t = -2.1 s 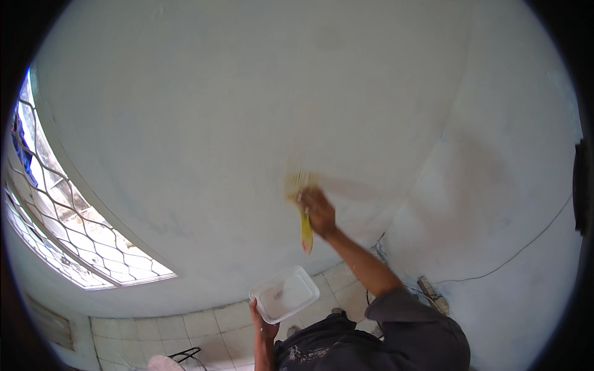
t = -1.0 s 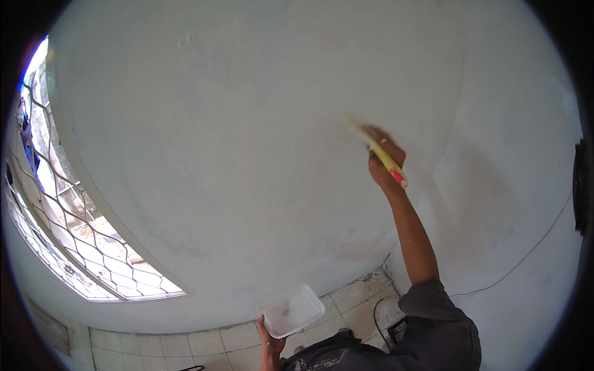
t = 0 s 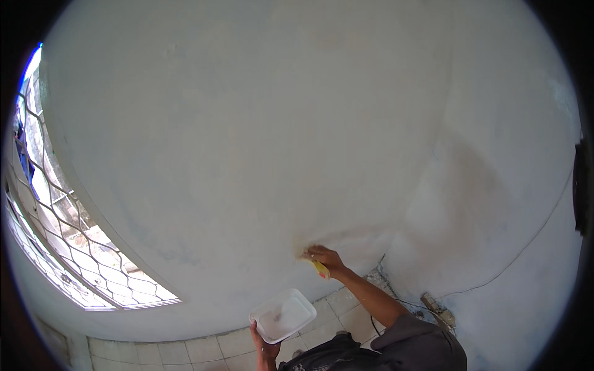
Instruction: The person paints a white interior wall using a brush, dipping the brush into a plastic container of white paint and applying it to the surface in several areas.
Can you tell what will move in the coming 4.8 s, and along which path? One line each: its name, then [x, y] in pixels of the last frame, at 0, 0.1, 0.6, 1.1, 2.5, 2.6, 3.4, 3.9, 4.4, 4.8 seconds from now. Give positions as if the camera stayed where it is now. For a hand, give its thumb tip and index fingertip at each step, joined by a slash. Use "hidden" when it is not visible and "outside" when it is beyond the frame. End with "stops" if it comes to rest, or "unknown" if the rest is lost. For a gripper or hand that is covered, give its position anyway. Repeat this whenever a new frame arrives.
yellow-handled paintbrush: [314, 262] [319, 250] [331, 239] [393, 165] [396, 255] [388, 270] [399, 244] [408, 134] [426, 110] [374, 194]
rectangular plastic paint container: [282, 315] [282, 316] [286, 316] [313, 307] [363, 290] [365, 290] [369, 288] [348, 298] [351, 294] [353, 289]
left hand: [252, 323]/[267, 312] [252, 324]/[267, 313] [253, 323]/[270, 312] [284, 315]/[297, 304] [340, 293]/[346, 287] [343, 290]/[349, 285] [344, 291]/[350, 283] [324, 309]/[331, 298] [327, 303]/[335, 294] [329, 297]/[336, 289]
right hand: [315, 257]/[308, 247] [322, 249]/[314, 239] [331, 239]/[325, 231] [392, 171]/[389, 158] [389, 264]/[385, 257] [388, 276]/[382, 269] [400, 245]/[394, 239] [404, 134]/[404, 124] [418, 112]/[420, 100] [374, 191]/[371, 181]

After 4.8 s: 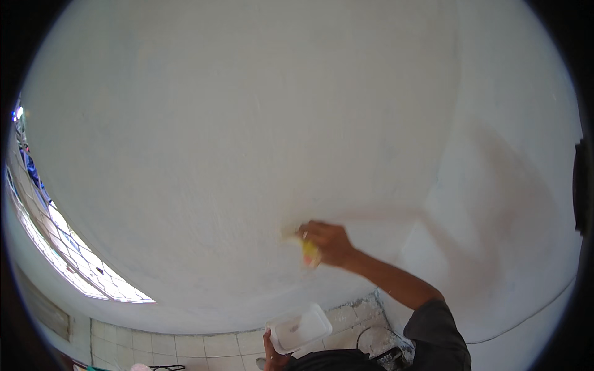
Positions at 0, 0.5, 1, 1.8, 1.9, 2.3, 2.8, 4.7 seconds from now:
yellow-handled paintbrush: [305, 244] [301, 252] [336, 132] [331, 260] [339, 249] [361, 212] [341, 315] [325, 205]
right hand: [309, 239]/[302, 228] [310, 232]/[301, 227] [335, 141]/[331, 129] [333, 246]/[328, 240] [340, 241]/[334, 233] [360, 213]/[359, 204] [330, 323]/[327, 318] [321, 210]/[317, 199]

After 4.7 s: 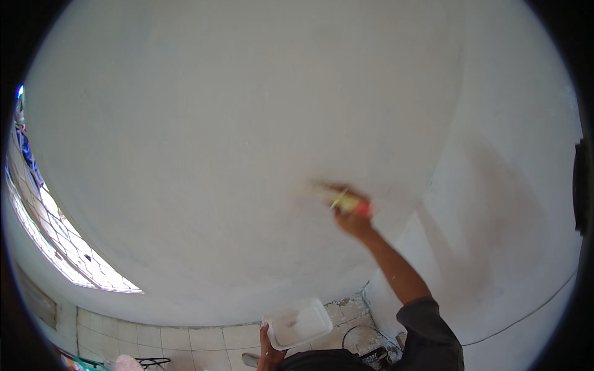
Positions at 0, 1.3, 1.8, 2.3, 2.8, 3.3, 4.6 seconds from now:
yellow-handled paintbrush: [340, 198] [384, 196] [341, 254] [328, 257] [378, 197] [432, 127] [364, 157]
right hand: [335, 202]/[332, 190] [376, 201]/[375, 190] [342, 251]/[333, 239] [328, 251]/[324, 242] [371, 194]/[373, 179] [409, 133]/[415, 122] [350, 158]/[349, 142]

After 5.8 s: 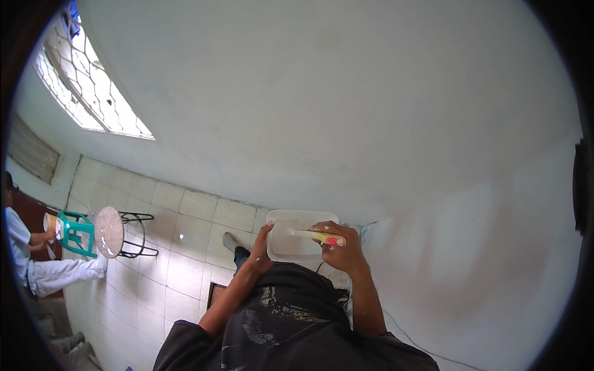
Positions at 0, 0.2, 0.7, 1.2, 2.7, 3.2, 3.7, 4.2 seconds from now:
yellow-handled paintbrush: [316, 237] [312, 238] [358, 221] [523, 90] [419, 148] [480, 141] [476, 166] [402, 174]
left hand: [271, 222]/[289, 223] [272, 222]/[290, 223] [274, 222]/[292, 221] [277, 214]/[295, 213] [275, 212]/[294, 210] [271, 215]/[290, 214] stops
right hand: [324, 240]/[316, 230] [321, 246]/[312, 233] [353, 226]/[353, 217] [499, 72]/[507, 72] [421, 141]/[424, 131] [472, 133]/[482, 124] [462, 153]/[471, 147] [402, 175]/[406, 163]

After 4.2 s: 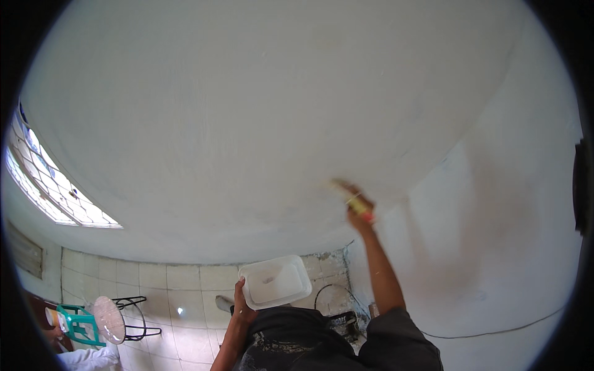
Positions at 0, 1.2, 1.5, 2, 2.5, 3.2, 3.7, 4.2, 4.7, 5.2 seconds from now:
yellow-handled paintbrush: [353, 200] [309, 224] [418, 164] [330, 234] [293, 283] [307, 286] [327, 264] [328, 254] outside outside
rectangular plastic paint container: [275, 282] [276, 276] [272, 278] [278, 280] [285, 280] [291, 279] [289, 278] [289, 280] [284, 279] [283, 279]
left hand: [243, 278]/[259, 272] [243, 273]/[261, 266] [239, 276]/[257, 269] [245, 276]/[263, 271] [254, 276]/[272, 272] [263, 273]/[281, 270] [259, 274]/[275, 269] [256, 277]/[273, 269] [251, 278]/[268, 270] [251, 279]/[269, 271]
right hand: [353, 200]/[353, 189] [316, 219]/[310, 208] [400, 159]/[408, 146] [323, 237]/[321, 235] [303, 287]/[295, 277] [310, 291]/[300, 281] [324, 269]/[323, 261] [331, 254]/[326, 242] [424, 2]/outside outside

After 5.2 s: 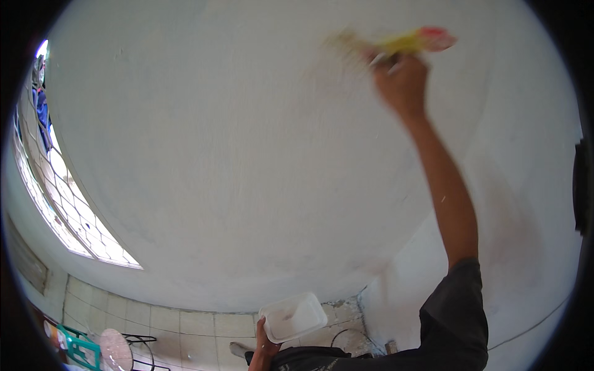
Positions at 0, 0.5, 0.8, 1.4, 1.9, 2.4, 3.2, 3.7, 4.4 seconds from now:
yellow-handled paintbrush: [385, 46] [275, 147] [335, 101] [447, 33] [416, 64] [297, 258] [292, 226] [313, 258] [317, 270]
right hand: [374, 58]/[382, 58] [302, 139]/[288, 126] [352, 8]/[352, 1] [427, 40]/[433, 46] [408, 82]/[412, 80] [300, 247]/[295, 240] [297, 227]/[295, 215] [319, 252]/[314, 247] [323, 267]/[318, 261]

